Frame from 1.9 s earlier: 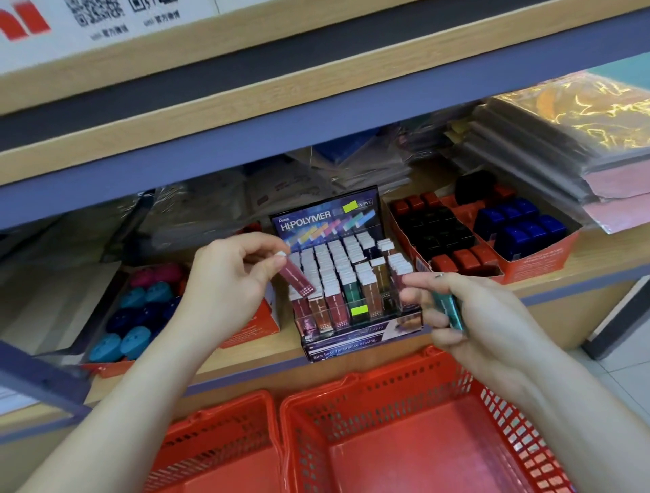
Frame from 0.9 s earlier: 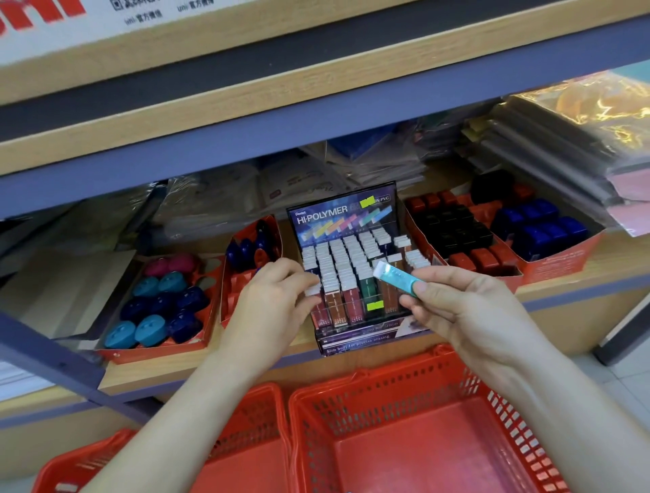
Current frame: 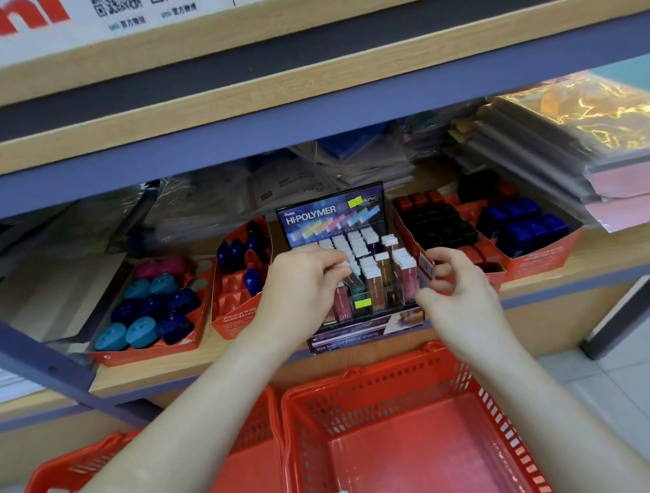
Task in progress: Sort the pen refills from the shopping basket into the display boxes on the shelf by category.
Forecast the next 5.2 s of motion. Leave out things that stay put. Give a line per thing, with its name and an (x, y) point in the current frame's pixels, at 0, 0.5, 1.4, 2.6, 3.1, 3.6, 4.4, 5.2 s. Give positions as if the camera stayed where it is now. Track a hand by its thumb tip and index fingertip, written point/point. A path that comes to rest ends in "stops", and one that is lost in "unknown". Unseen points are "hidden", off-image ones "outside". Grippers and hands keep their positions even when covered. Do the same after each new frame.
brown refill case: hidden hidden hidden (389, 460) (376, 447) (350, 420) (362, 293) (390, 241)
teal refill case: hidden outside hidden hidden (381, 450) outside (461, 351) (472, 251)
brown refill case: hidden hidden hidden hidden hidden (446, 458) (445, 367) (488, 302)
yellow refill case: hidden hidden hidden hidden (395, 467) (415, 379) hidden (498, 264)
left hand: (347, 262)/(349, 258) (359, 262)/(352, 263) outside (389, 451)/(389, 453) unknown
right hand: (417, 285)/(421, 248) (415, 301)/(412, 262) outside outside (370, 438)/(375, 430) (370, 389)/(375, 400) (404, 295)/(411, 303) (458, 260)/(445, 256)

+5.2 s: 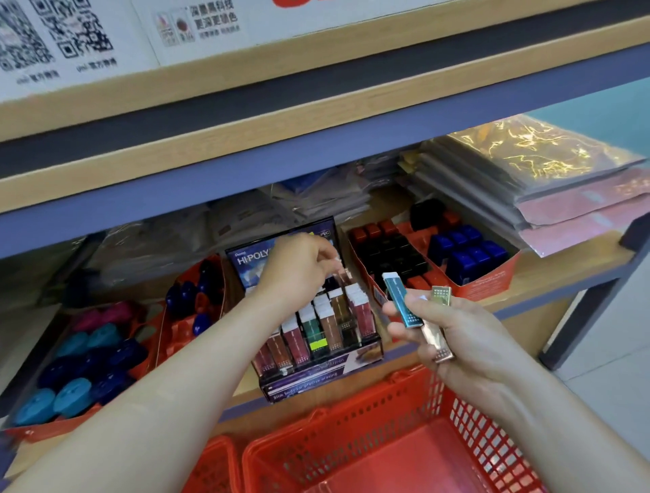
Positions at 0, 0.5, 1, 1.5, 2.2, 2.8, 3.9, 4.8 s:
teal refill case: (402, 300) (403, 299) (379, 309) (317, 262) (300, 307) hidden hidden hidden
brown refill case: (435, 337) (434, 329) (405, 310) (395, 302) (364, 304) (357, 305) (331, 289) (348, 273)
yellow refill case: (441, 299) (437, 294) (420, 303) (427, 301) (400, 305) (396, 314) (409, 304) (403, 307)
left hand: (341, 260)/(339, 259) (355, 279)/(346, 274) (380, 284)/(380, 280) (309, 248)/(312, 245) (293, 291)/(298, 288) (312, 317)/(312, 307) (328, 269)/(331, 267) (352, 263)/(351, 261)
right hand: (404, 297)/(392, 293) (399, 298)/(391, 301) (377, 310)/(374, 302) (391, 296)/(382, 303) (370, 304)/(358, 310) (359, 315)/(364, 323) (397, 293)/(393, 283) (393, 298)/(387, 284)

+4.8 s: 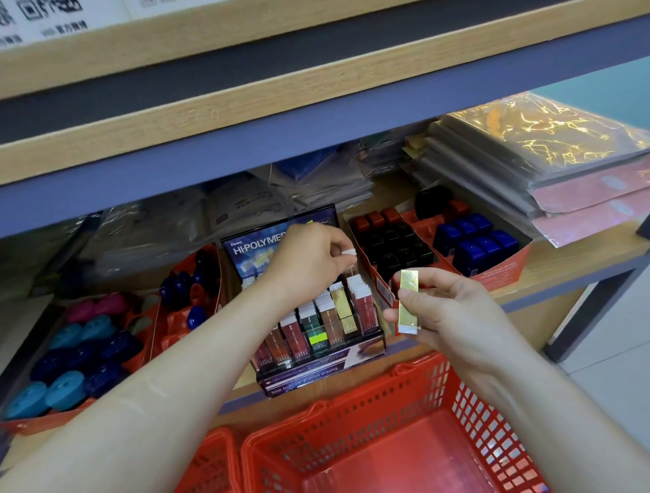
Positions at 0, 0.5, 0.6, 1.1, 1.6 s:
yellow refill case: (408, 301) (389, 290) (389, 285) (341, 298) hidden
left hand: (354, 254)/(353, 251) (356, 243)/(358, 256) (377, 273)/(374, 276) (342, 283)/(340, 268) (341, 292)/(344, 290)
right hand: (398, 290)/(391, 276) (396, 287)/(392, 280) (395, 285)/(388, 279) (392, 303)/(383, 289) (389, 325)/(373, 311)

